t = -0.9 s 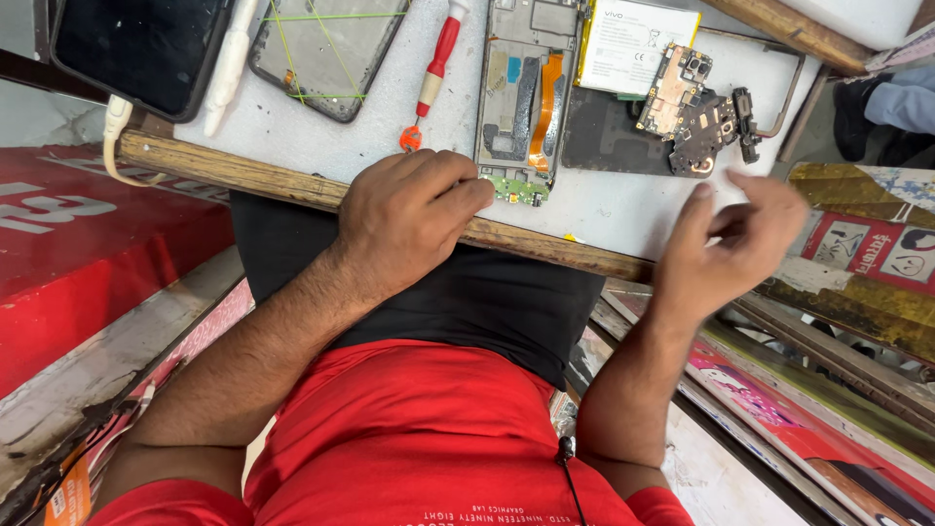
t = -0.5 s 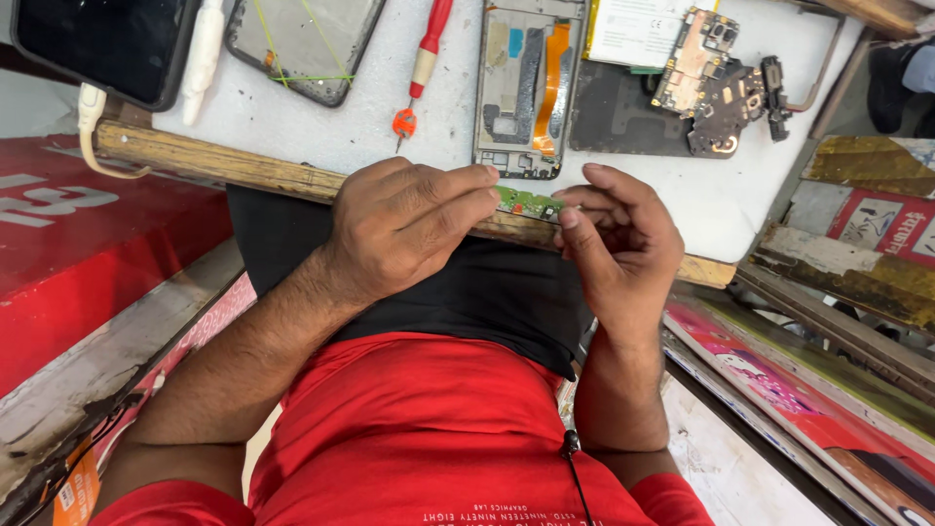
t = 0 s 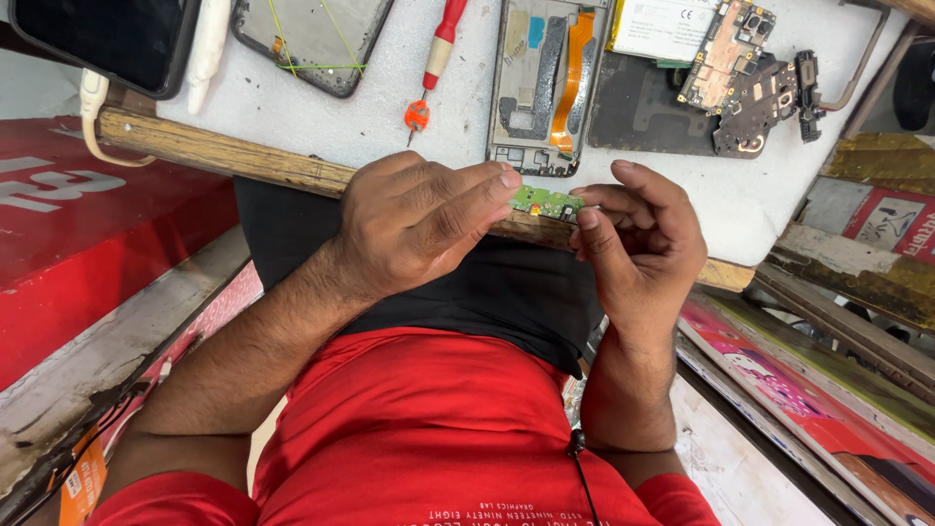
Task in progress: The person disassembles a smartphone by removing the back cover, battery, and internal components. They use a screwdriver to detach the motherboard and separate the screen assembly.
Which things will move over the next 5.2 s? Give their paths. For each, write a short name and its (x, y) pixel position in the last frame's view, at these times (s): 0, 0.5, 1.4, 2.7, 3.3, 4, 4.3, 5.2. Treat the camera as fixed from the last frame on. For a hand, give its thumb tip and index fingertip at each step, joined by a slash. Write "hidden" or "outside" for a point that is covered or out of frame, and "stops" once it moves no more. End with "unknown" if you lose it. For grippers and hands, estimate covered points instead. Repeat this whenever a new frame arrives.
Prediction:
small green circuit board: (546, 203) (547, 207) (549, 207) (682, 176) stops
orange flex cable: (571, 80) (571, 80) (571, 80) (579, 83) (612, 175) (702, 155) (695, 137) (695, 137)
left hand: (510, 208)/(513, 180) (510, 208)/(514, 184) (511, 209)/(514, 183) (562, 119)/(589, 82) (579, 152)/(598, 125) (535, 143)/(558, 116) (505, 184)/(520, 164) (516, 195)/(516, 143)
right hand: (587, 211)/(620, 169) (586, 214)/(624, 174) (589, 214)/(628, 177) (582, 213)/(606, 173) (586, 223)/(630, 193) (696, 212)/(704, 176) (604, 201)/(612, 175) (575, 162)/(579, 139)

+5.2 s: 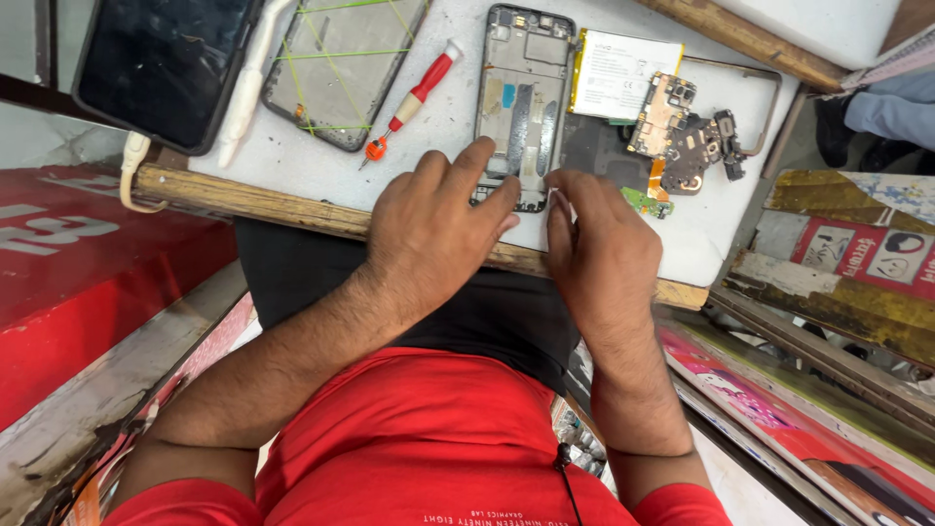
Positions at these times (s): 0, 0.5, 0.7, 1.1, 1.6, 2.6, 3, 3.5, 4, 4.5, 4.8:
gray phone mid-frame: (523, 108) (523, 108) (523, 108) (523, 108) (523, 108) (561, 155) (538, 181) (544, 187) (538, 188) (530, 191) (552, 214)
left hand: (509, 227)/(508, 182) (508, 227)/(511, 189) (506, 217)/(507, 185) (502, 211)/(502, 183) (510, 229)/(509, 194) (481, 139)/(477, 66) (469, 152)/(486, 84) (470, 157)/(489, 97) (457, 140)/(490, 107) (434, 133)/(493, 108) (467, 164)/(506, 134)
right hand: (560, 197)/(562, 178) (599, 165)/(622, 160) (621, 140)/(659, 141) (783, 135)/(808, 134) (707, 190)/(720, 165) (606, 228)/(618, 207) (583, 246)/(621, 209) (608, 243)/(684, 182) (610, 248)/(680, 181) (611, 238)/(676, 175) (610, 238)/(676, 173)

